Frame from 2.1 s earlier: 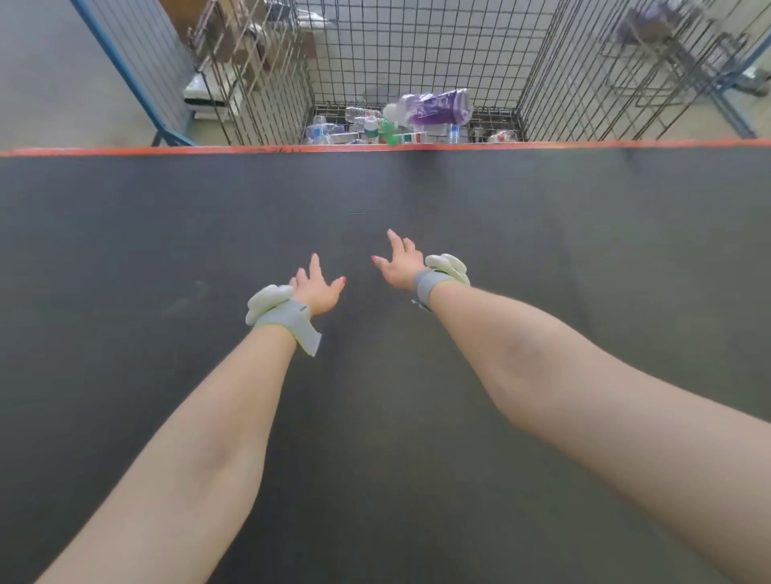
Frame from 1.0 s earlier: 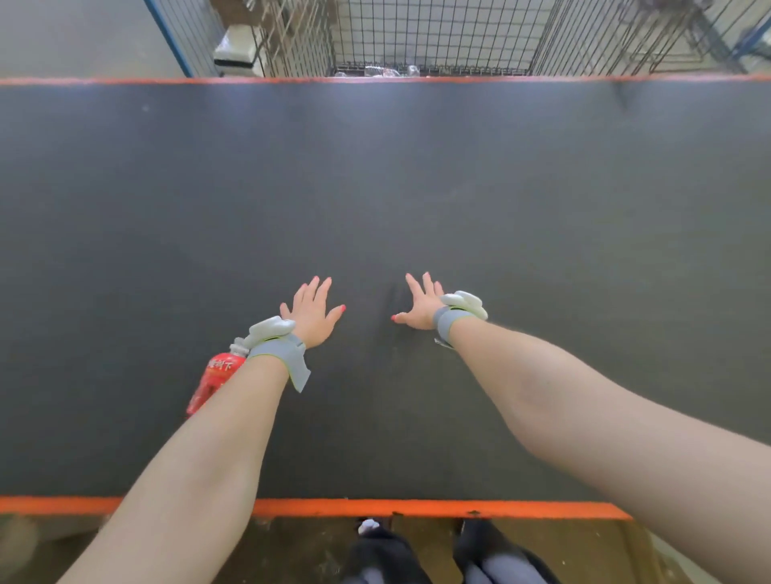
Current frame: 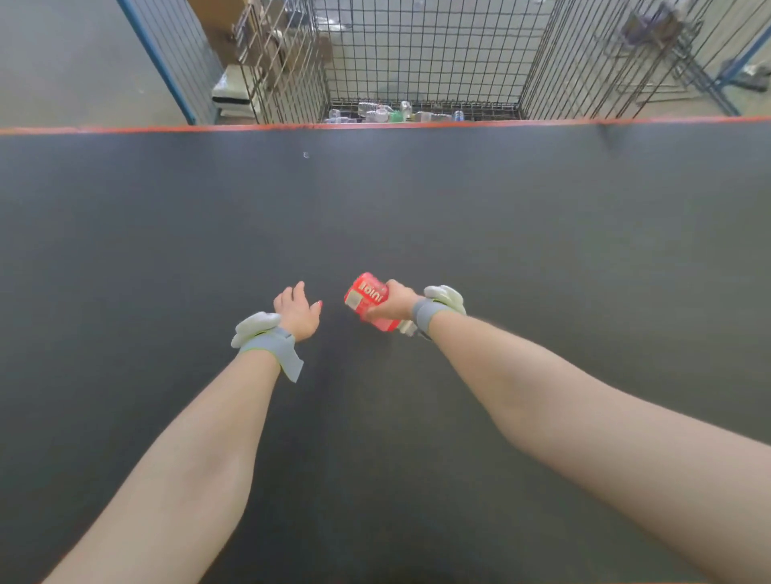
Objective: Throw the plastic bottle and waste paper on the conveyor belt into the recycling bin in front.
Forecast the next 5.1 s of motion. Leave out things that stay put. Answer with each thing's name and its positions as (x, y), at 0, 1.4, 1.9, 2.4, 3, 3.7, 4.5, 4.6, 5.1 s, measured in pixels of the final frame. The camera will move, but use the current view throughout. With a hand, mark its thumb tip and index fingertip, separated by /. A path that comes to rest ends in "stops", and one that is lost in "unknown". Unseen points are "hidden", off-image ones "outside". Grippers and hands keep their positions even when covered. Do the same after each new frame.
large clear bottle with orange cap: hidden (6, 475) (6, 475) (194, 414) (356, 152) hidden hidden hidden hidden
left hand: (317, 301)/(297, 282) (331, 401)/(311, 374) (262, 415)/(227, 360) (271, 385)/(223, 342) (361, 188)/(324, 180) (336, 262)/(300, 236) (326, 384)/(303, 344) (320, 384)/(292, 339) (316, 403)/(280, 357)
right hand: (362, 319)/(382, 301) (395, 394)/(429, 334) (356, 388)/(377, 333) (338, 373)/(357, 322) (401, 238)/(416, 205) (381, 248)/(393, 207) (405, 392)/(426, 324) (390, 393)/(409, 324) (380, 410)/(387, 338)

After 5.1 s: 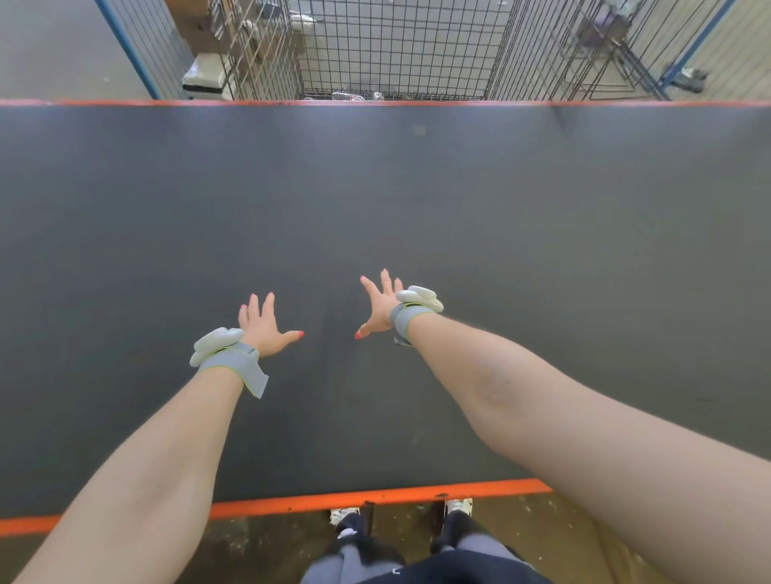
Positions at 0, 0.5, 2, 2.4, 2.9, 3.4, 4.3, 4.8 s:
small water bottle with blue label: hidden hidden (131, 355) (217, 304) (300, 200) (344, 70) hidden hidden
left hand: (300, 331)/(266, 294) (288, 329)/(256, 289) (208, 368)/(173, 345) (244, 333)/(216, 295) (309, 189)/(289, 191) (352, 148)/(327, 145) (256, 280)/(239, 260) (232, 319)/(208, 296)
right hand: (358, 338)/(363, 277) (351, 334)/(355, 271) (263, 395)/(266, 327) (302, 322)/(309, 275) (348, 230)/(364, 192) (360, 166)/(379, 138) (324, 327)/(342, 277) (354, 329)/(350, 281)

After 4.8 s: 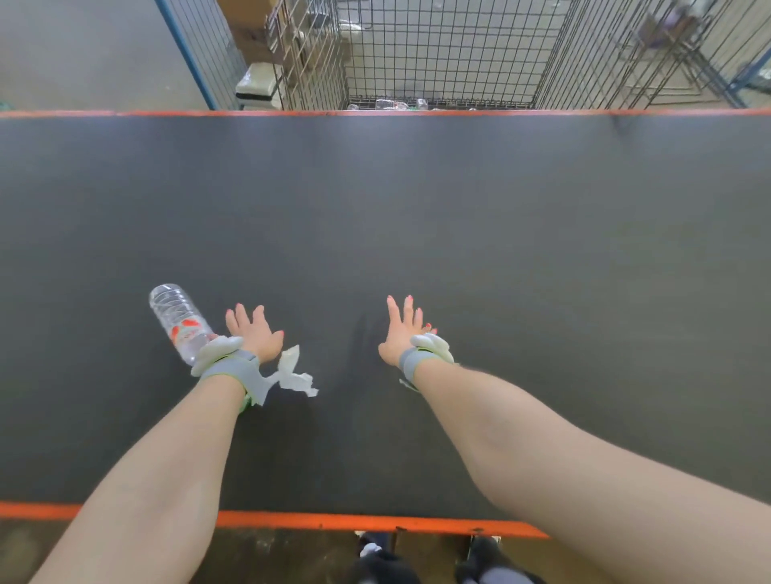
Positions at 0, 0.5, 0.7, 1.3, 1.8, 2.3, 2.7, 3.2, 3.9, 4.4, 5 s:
clear ribbed bottle with red markings: (182, 323) (298, 326) (327, 293) (418, 71) hidden hidden hidden hidden hidden hidden hidden
clear bottle with white label: hidden hidden hidden hidden (89, 327) (89, 327) (177, 368) (305, 297) (410, 63) hidden hidden
left hand: (275, 331)/(254, 306) (234, 333)/(207, 298) (267, 312)/(244, 279) (352, 192)/(335, 170) (316, 284)/(300, 255) (323, 372)/(301, 330) (264, 387)/(231, 341) (333, 318)/(289, 284) (411, 110)/(375, 112) (371, 227)/(338, 210) (301, 354)/(262, 316)
right hand: (393, 347)/(391, 298) (299, 358)/(308, 307) (341, 330)/(335, 281) (394, 87)/(427, 96) (365, 288)/(385, 254) (370, 345)/(385, 295) (351, 367)/(361, 303) (374, 330)/(384, 278) (413, 159)/(429, 133) (403, 226)/(416, 190) (379, 342)/(401, 303)

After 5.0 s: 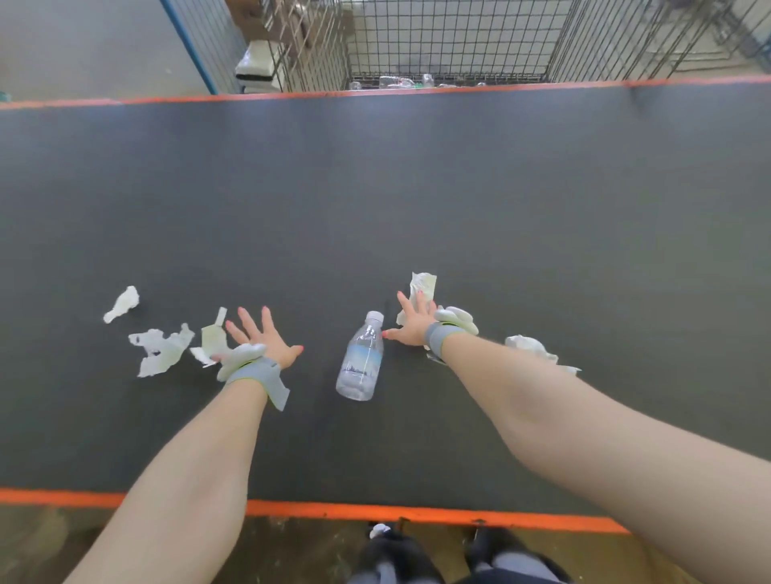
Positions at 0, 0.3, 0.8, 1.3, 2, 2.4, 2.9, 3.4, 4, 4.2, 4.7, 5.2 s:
small clear bottle with pale blue label: (361, 359) (361, 359) (410, 347) (415, 196) hidden hidden hidden hidden hidden hidden hidden hidden
gold and red tea bottle: hidden hidden hidden hidden (220, 318) (220, 318) (395, 308) (400, 83) hidden hidden hidden hidden
left hand: (302, 347)/(262, 309) (293, 348)/(269, 324) (336, 327)/(316, 300) (360, 210)/(342, 193) (342, 264)/(320, 240) (290, 294)/(272, 273) (321, 284)/(305, 263) (350, 181)/(332, 168) (293, 294)/(268, 269) (278, 326)/(254, 300) (259, 335)/(234, 308) (214, 364)/(177, 334)
right hand: (380, 334)/(403, 293) (365, 331)/(404, 313) (394, 328)/(409, 315) (416, 167)/(430, 174) (389, 253)/(410, 222) (352, 311)/(383, 288) (374, 304)/(411, 263) (397, 67)/(437, 81) (363, 257)/(393, 234) (360, 294)/(389, 273) (349, 308)/(373, 275) (334, 326)/(348, 285)

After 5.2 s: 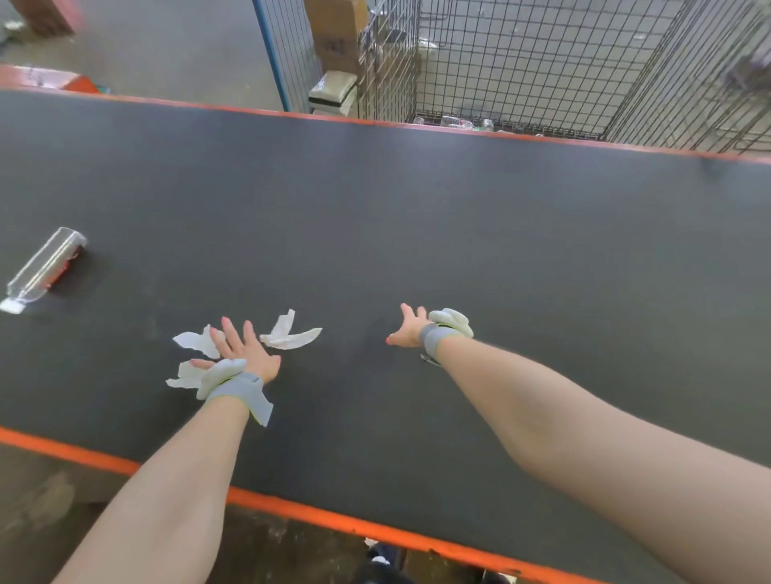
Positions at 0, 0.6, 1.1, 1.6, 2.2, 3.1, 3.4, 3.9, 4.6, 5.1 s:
slim clear bottle with red strip label: (46, 269) (46, 269) (46, 269) (371, 270) (491, 100) hidden hidden hidden hidden hidden
left hand: (272, 356)/(244, 322) (325, 372)/(325, 336) (281, 349)/(262, 305) (389, 292)/(358, 255) (477, 162)/(444, 144) (377, 362)/(364, 332) (360, 345)/(349, 312) (317, 377)/(300, 347) (334, 352)/(314, 326) (280, 327)/(257, 299)
right hand: (389, 340)/(406, 304) (398, 347)/(408, 328) (381, 339)/(380, 316) (443, 297)/(446, 278) (487, 156)/(501, 153) (442, 365)/(465, 328) (396, 373)/(416, 318) (396, 407)/(397, 361) (413, 374)/(422, 331) (362, 339)/(374, 293)

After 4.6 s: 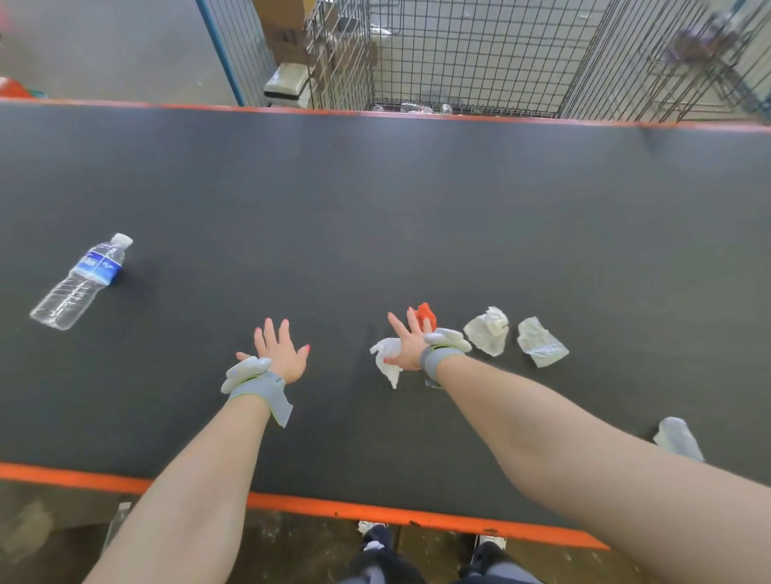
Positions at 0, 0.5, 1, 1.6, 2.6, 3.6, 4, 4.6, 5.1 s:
tall water bottle with blue label: (82, 282) (82, 282) (82, 282) (269, 112) hidden hidden hidden hidden hidden
water bottle with red cap: hidden hidden hidden hidden (180, 293) (381, 275) (420, 130) (516, 84) hidden
left hand: (303, 344)/(282, 321) (245, 324)/(219, 298) (233, 324)/(215, 298) (265, 305)/(237, 285) (384, 240)/(373, 219) (395, 284)/(362, 246) (433, 118)/(413, 132) (412, 195)/(379, 182) (388, 266)/(358, 236)
right hand: (384, 358)/(390, 315) (331, 328)/(339, 283) (293, 321)/(314, 284) (344, 287)/(348, 246) (401, 200)/(421, 182) (423, 291)/(442, 260) (449, 217)/(468, 197) (440, 219)/(455, 192) (448, 261)/(460, 231)

